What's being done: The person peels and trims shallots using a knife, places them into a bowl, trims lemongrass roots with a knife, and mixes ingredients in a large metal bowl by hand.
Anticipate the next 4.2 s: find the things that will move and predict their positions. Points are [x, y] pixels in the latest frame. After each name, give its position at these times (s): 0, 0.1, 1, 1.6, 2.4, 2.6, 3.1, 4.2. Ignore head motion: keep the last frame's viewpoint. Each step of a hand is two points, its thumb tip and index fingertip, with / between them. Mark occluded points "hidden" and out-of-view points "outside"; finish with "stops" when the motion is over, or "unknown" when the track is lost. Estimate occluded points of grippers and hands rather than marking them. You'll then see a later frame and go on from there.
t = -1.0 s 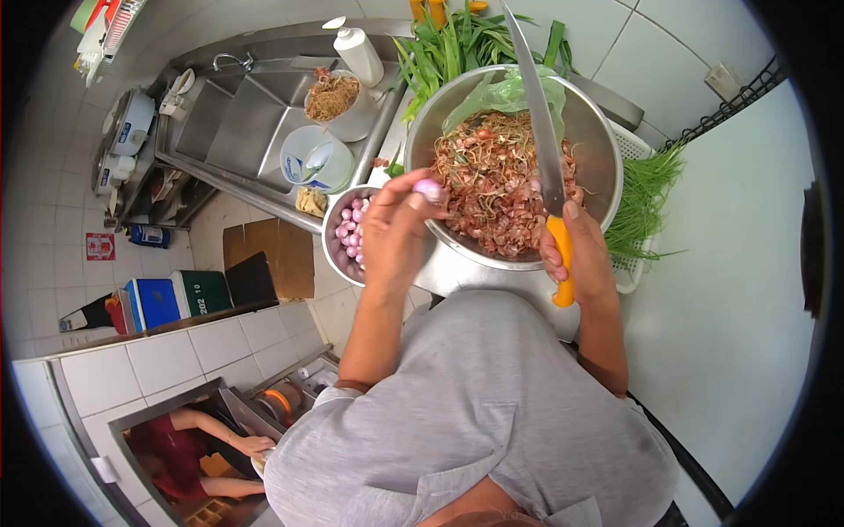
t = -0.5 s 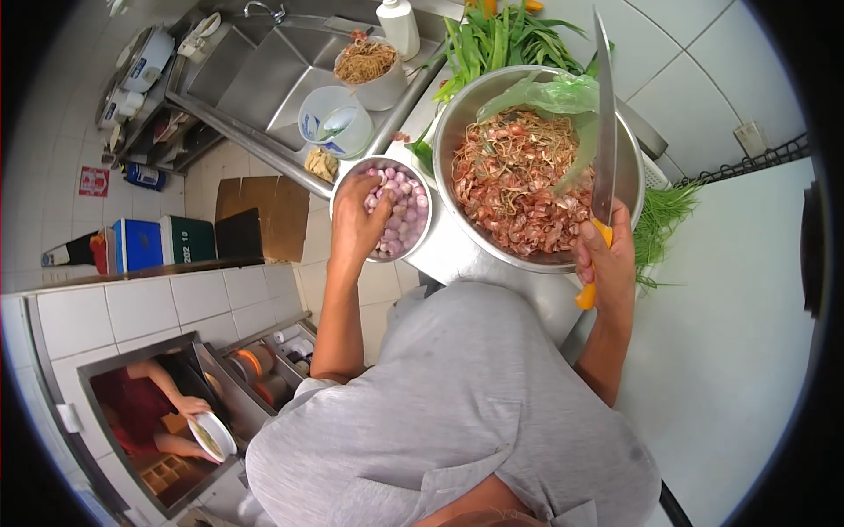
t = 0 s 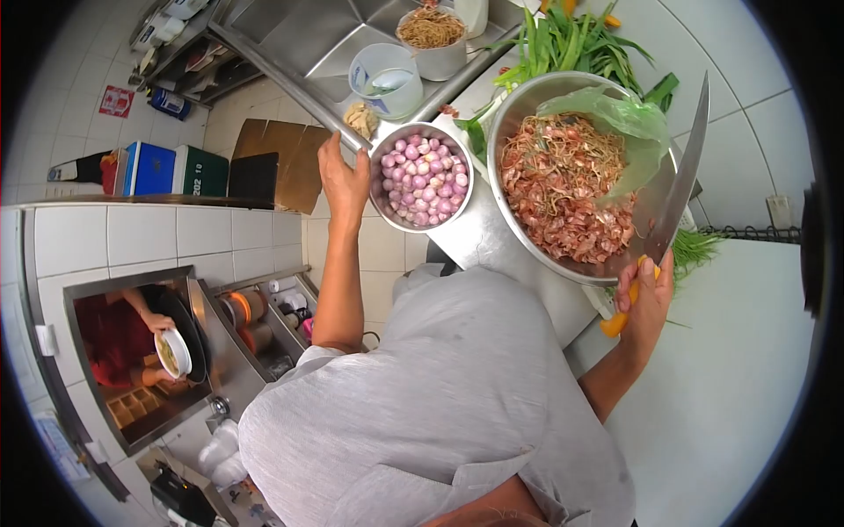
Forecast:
large knife with orange handle: [671, 217] [670, 212] [621, 161] [679, 196] [687, 200] [687, 200] [683, 204] [609, 168]
green plastic bag: [622, 124] [622, 124] [622, 124] [619, 146] [611, 135] stops
left hand: [363, 148]/[338, 134] [364, 161]/[350, 156] [431, 178]/[428, 168] [586, 203]/[606, 195] [582, 185]/[586, 181] [596, 221]/[609, 213] [594, 237]/[606, 231] [415, 181]/[416, 171]
right hand: [648, 254]/[654, 227] [649, 252]/[654, 226] [630, 232]/[658, 197] [659, 263]/[686, 238] [655, 275]/[682, 249] [656, 275]/[682, 249] [651, 276]/[676, 250] [617, 215]/[635, 206]

